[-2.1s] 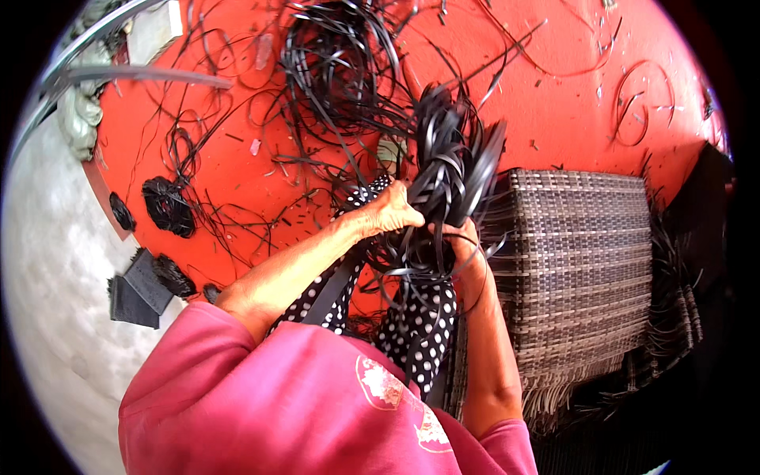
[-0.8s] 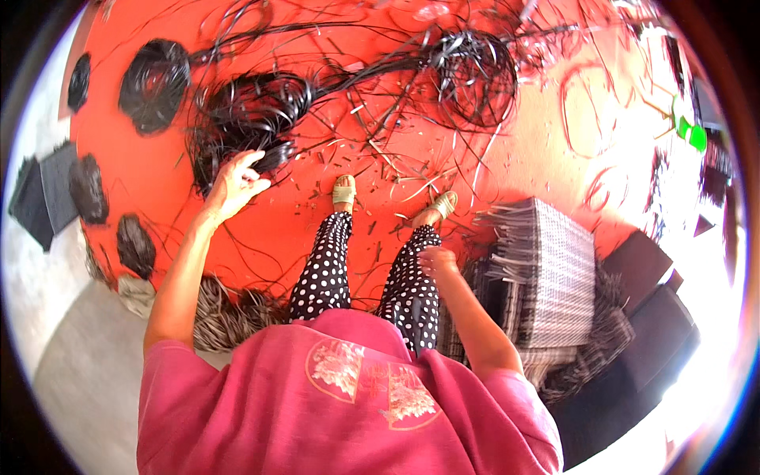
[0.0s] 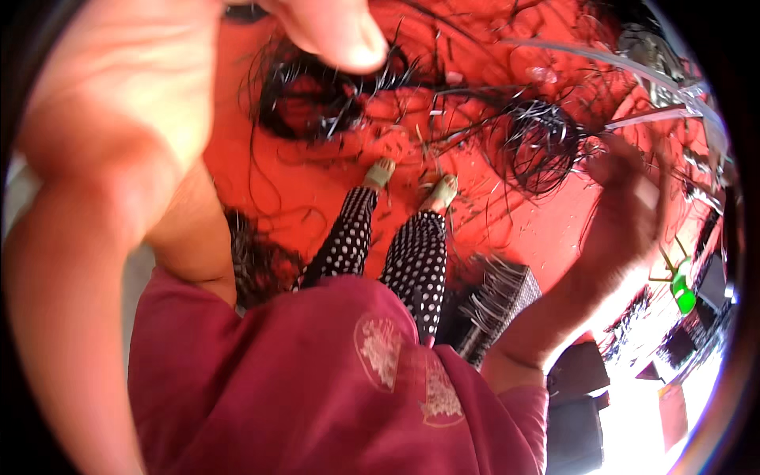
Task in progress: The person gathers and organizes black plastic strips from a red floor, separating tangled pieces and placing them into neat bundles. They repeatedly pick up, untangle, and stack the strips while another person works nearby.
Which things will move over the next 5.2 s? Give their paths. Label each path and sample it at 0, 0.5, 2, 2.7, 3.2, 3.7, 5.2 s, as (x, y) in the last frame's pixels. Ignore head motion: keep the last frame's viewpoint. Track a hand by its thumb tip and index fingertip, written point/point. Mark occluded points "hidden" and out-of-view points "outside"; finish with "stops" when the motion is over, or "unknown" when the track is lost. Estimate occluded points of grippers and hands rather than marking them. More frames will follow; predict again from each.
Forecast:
coiled bundle of black plastic strips: (323, 93) (323, 93) (448, 193) (685, 261) stops
right hand: (635, 222)/(637, 181) (420, 149)/(428, 145) (417, 263)/(432, 243) (535, 281)/(543, 273) (461, 250)/(465, 237) (503, 307)/(503, 308) (543, 364)/(538, 361)

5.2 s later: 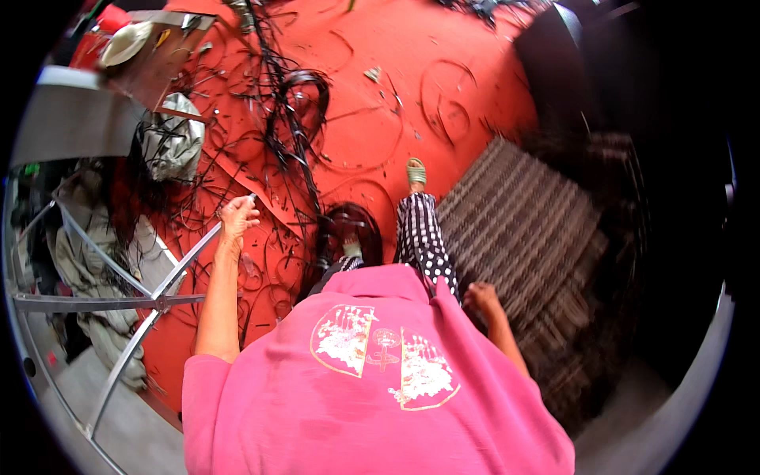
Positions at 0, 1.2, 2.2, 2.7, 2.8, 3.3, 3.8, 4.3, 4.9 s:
loose tangle of black plastic strips: (294, 113) (294, 113) (294, 113) outside outside outside outside outside outside
left hand: (251, 197)/(253, 200) (277, 47)/(277, 53) outside outside outside outside outside outside outside
right hand: (470, 284)/(467, 289) (486, 51)/(488, 55) outside outside outside outside outside outside outside

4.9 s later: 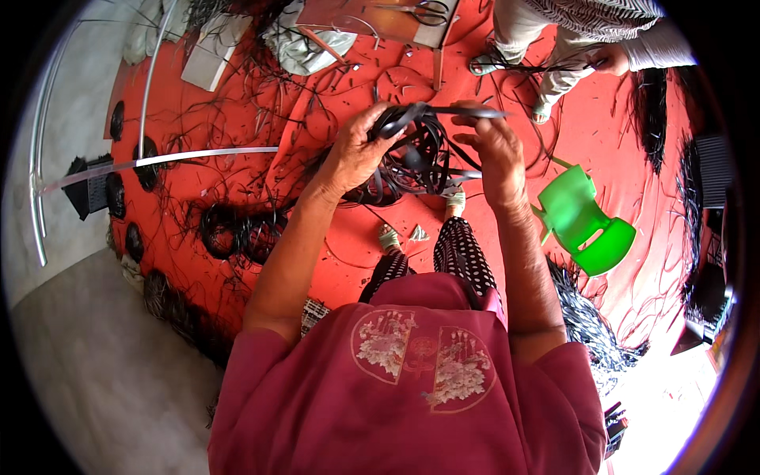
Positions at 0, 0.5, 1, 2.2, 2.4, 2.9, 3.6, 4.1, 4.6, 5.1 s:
loose tangle of black plastic strips: (410, 145) (350, 153) (398, 99) (459, 112) (435, 180) (341, 212) (405, 221) stops
left hand: (401, 130)/(403, 117) (308, 187)/(308, 172) (320, 211)/(324, 199) (377, 249)/(375, 223) (347, 282)/(349, 280) (289, 335)/(293, 331) (320, 319)/(319, 313) (331, 349)/(332, 345) (318, 344)/(320, 343) (314, 348)/(316, 346)
right hand: (487, 114)/(460, 114) (339, 217)/(330, 184) (374, 200)/(376, 197) (388, 221)/(370, 198) (453, 269)/(385, 221) (408, 276)/(376, 258) (489, 286)/(481, 277) (485, 241)/(490, 213) (471, 238)/(477, 228) (500, 209)/(541, 203)

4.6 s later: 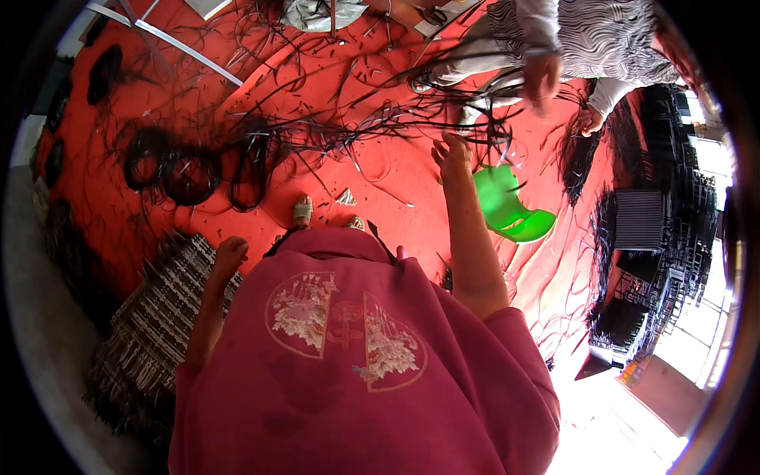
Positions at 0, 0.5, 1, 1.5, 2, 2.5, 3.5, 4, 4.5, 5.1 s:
loose tangle of black plastic strips: (374, 122) (374, 122) (433, 104) (402, 140) (402, 140) (402, 140) (402, 140) (402, 140) (324, 123) (251, 128)
left hand: (245, 245)/(246, 247) (237, 254)/(238, 254) (229, 277)/(229, 277) (242, 239)/(241, 241) (261, 242)/(258, 241) (267, 227)/(266, 227) (260, 221)/(255, 221) (289, 248)/(284, 242) (294, 251)/(288, 247) (240, 153)/(257, 146)
right hand: (446, 134)/(448, 133) (464, 132)/(492, 144) (512, 90)/(497, 82) (515, 178)/(511, 174) (450, 265)/(450, 267) (447, 266)/(446, 267) (374, 201)/(375, 203) (353, 145)/(353, 142) (337, 131)/(363, 129) (265, 177)/(259, 196)

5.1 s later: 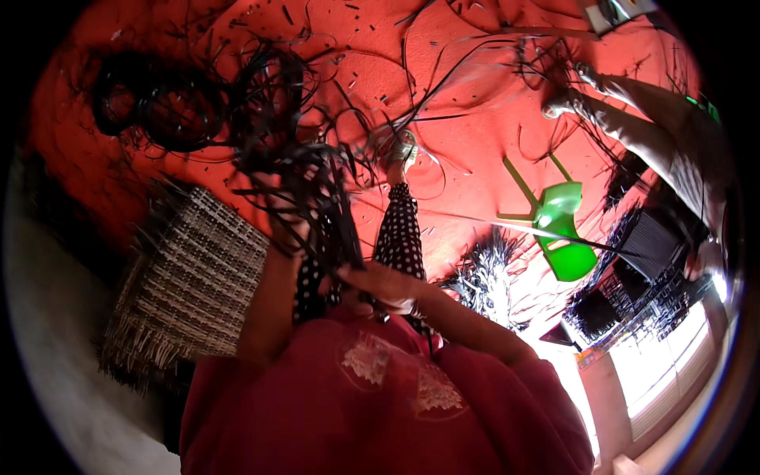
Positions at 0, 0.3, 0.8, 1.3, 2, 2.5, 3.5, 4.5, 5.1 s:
loose tangle of black plastic strips: (315, 196) hidden outside (222, 397) (44, 224) (89, 301) (193, 121) stops
long black plastic strip: hidden hidden hidden hidden hidden hidden (219, 345) (200, 207) (195, 194)
left hand: (272, 170)/(308, 164) (71, 293)/(66, 272) (257, 442)/(243, 391) (298, 331)/(319, 321) unknown
right hand: (341, 271)/(328, 294) (360, 380)/(320, 351) (231, 427)/(203, 450) outside (329, 386)/(287, 344) (157, 375)/(143, 330) (346, 377)/(342, 377) (225, 2)/outside (203, 46)/(213, 43)

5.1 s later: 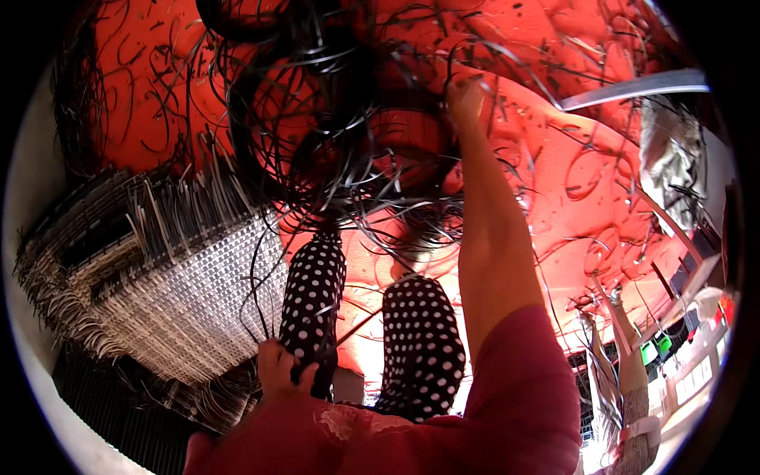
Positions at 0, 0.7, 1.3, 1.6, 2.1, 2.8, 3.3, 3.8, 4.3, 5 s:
long black plastic strip: (350, 332) outside outside outside outside outside outside outside outside outside
left hand: (315, 370)/(294, 367) outside outside unknown
right hand: (447, 85)/(453, 92) outside outside outside outside outside outside outside outside outside

